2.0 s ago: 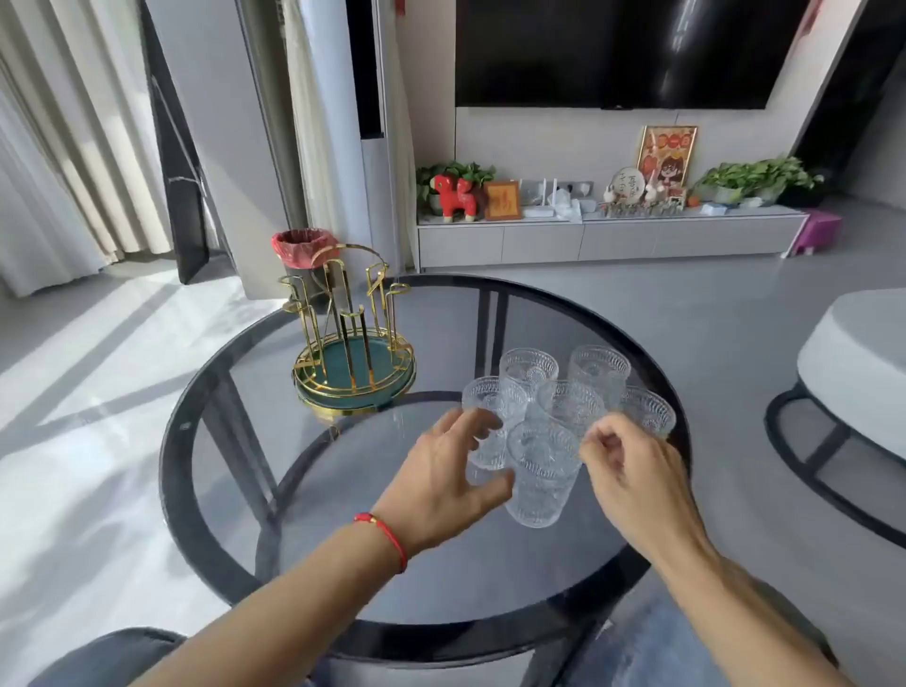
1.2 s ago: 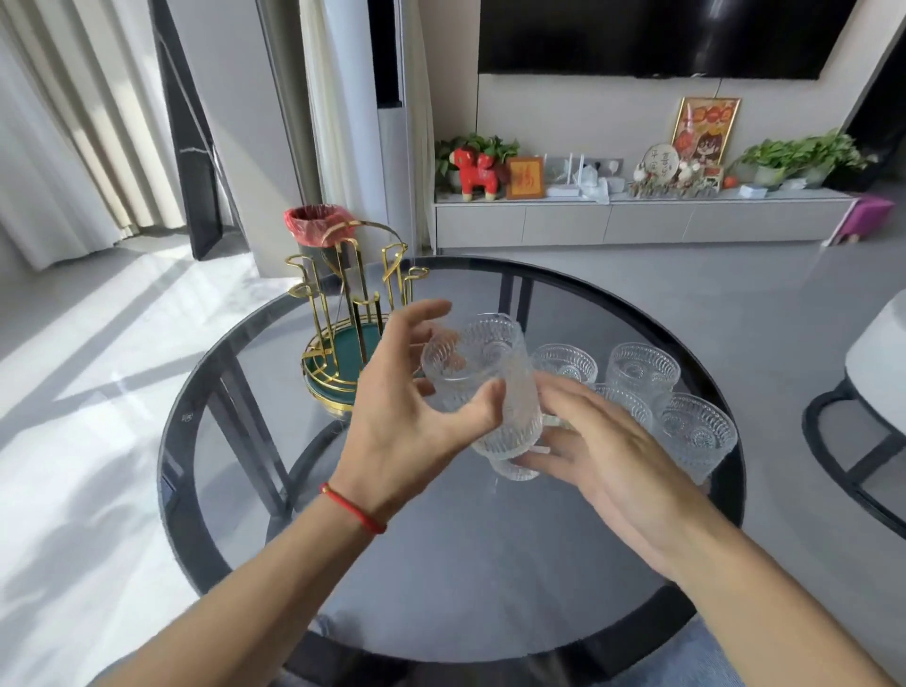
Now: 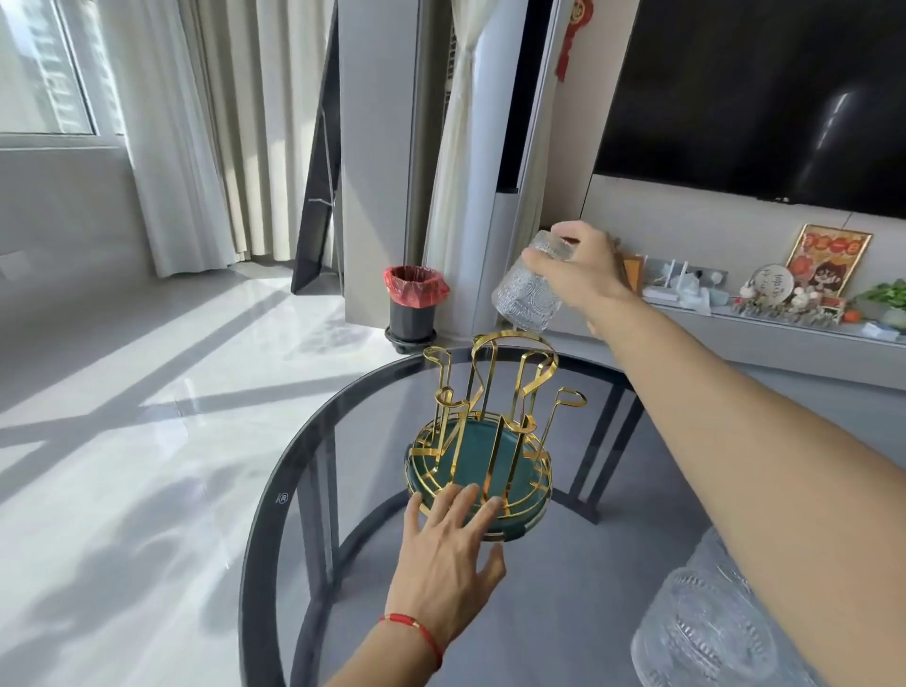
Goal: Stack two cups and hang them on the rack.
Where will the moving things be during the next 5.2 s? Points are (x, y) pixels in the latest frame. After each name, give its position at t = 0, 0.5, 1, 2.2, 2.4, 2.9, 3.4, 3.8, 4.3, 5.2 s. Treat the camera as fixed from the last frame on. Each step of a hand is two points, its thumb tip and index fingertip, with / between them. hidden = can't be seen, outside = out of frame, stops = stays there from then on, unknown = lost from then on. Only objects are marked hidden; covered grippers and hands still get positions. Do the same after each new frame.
clear patterned glass cup: (532, 283) (480, 367) stops
clear patterned glass cup: (699, 635) (699, 635) (699, 635) (617, 558) (601, 544) (641, 509) (632, 333) (566, 331) (532, 382) (540, 376)
left hand: (501, 543)/(499, 497) (501, 543)/(500, 497) (499, 545)/(500, 500) (667, 559)/(585, 486) (619, 546)/(561, 497) (513, 524)/(508, 516) (496, 548)/(492, 516) (500, 548)/(493, 512) (498, 544)/(492, 507) (487, 548)/(486, 518)
right hand: (524, 251)/(550, 229) (462, 362)/(480, 335) (465, 319)/(488, 339) (739, 607)/(702, 560) (666, 561)/(616, 543) (691, 514)/(697, 475) (650, 308)/(664, 304) (581, 309)/(591, 297) (546, 361)/(540, 327) (635, 423)/(604, 393)

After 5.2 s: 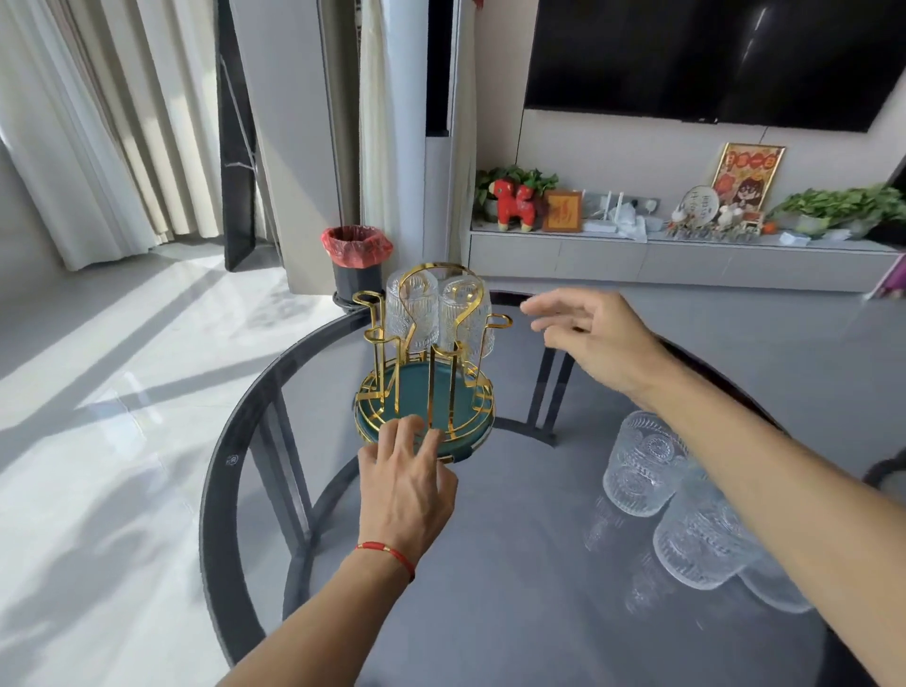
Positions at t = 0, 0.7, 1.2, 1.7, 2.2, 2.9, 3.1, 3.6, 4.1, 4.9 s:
clear patterned glass cup: (706, 533) (706, 533) (643, 577) (536, 468) (449, 289) (354, 292) (357, 313) (362, 331) (369, 327) (369, 327)
clear patterned glass cup: (777, 584) (777, 584) (777, 584) (777, 584) (777, 584) (777, 584) (777, 584) (777, 584) (777, 584) (817, 566)
left hand: (438, 471)/(434, 445) (769, 568)/(684, 463) (691, 599)/(637, 523) (530, 496)/(504, 441) (445, 483)/(432, 426) (443, 485)/(433, 427) (440, 483)/(433, 427) (443, 484)/(435, 426) (538, 526)/(534, 459) (693, 614)/(683, 537)
right hand: (552, 333)/(521, 309) (844, 506)/(806, 487) (763, 504)/(746, 502) (575, 455)/(550, 448) (465, 271)/(490, 225) (334, 275)/(348, 239) (336, 295)/(350, 265) (366, 309)/(357, 286) (634, 473)/(604, 439) (772, 574)/(839, 523)

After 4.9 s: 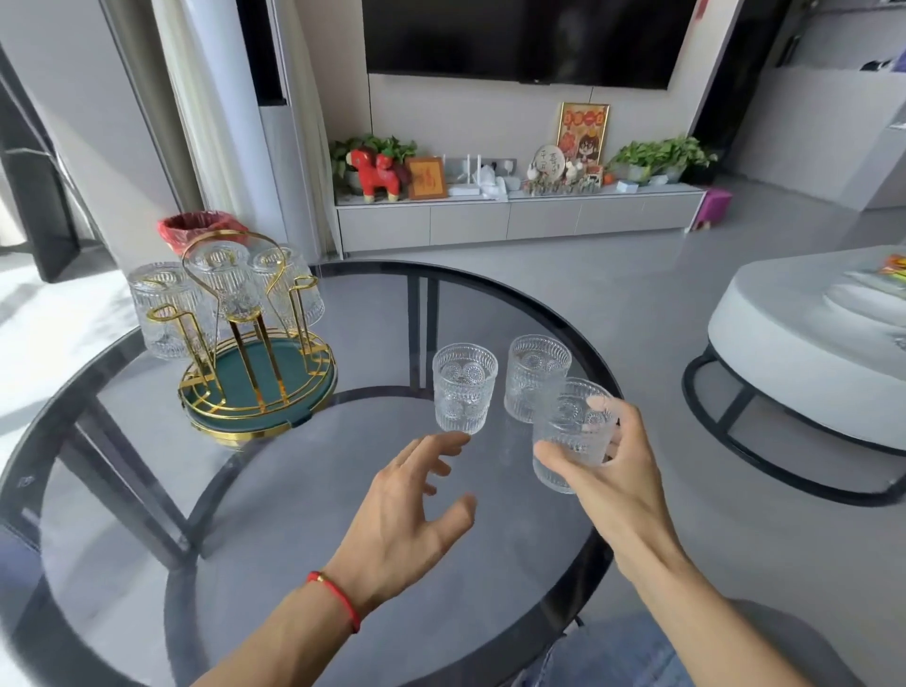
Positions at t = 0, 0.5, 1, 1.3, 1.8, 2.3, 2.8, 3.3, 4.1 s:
clear patterned glass cup: (573, 435) (396, 434) (371, 358) (353, 280) (308, 289) (303, 315) stops
clear patterned glass cup: (463, 387) (463, 387) (463, 387) (463, 387) (463, 387) (463, 387) (463, 387) (465, 389) (352, 383)
left hand: (475, 493)/(469, 437) (415, 427)/(381, 368) (300, 410)/(290, 399) (295, 436)/(288, 395) (281, 426)/(282, 404) (282, 429)/(284, 412) (411, 443)/(403, 388) (495, 393)/(450, 343) (304, 385)/(292, 365)
right hand: (536, 448)/(582, 398) (411, 453)/(423, 397) (377, 348)/(407, 323) (344, 262)/(386, 223) (281, 270)/(320, 227) (277, 311)/(301, 252) (461, 372)/(443, 347) (516, 346)/(503, 334) (383, 359)/(375, 351)

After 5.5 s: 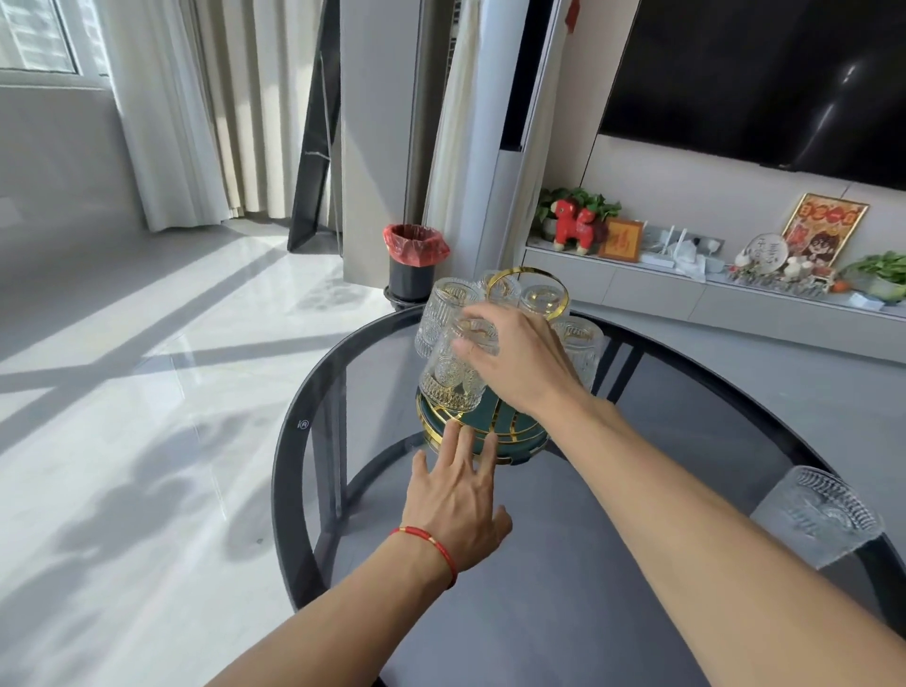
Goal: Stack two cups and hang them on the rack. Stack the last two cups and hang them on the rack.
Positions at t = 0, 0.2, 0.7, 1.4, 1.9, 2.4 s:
clear patterned glass cup: (813, 520) (813, 520) (807, 518) (663, 508) (628, 462) (584, 350)
left hand: (504, 502)/(489, 425) (506, 501)/(493, 445) (620, 506)/(625, 472) (707, 556)/(650, 465) (627, 468)/(582, 409) (516, 521)/(512, 453)
right hand: (455, 336)/(461, 310) (526, 366)/(514, 340) (757, 505)/(841, 465) (636, 560)/(643, 469) (661, 455)/(630, 439) (577, 344)/(613, 283)

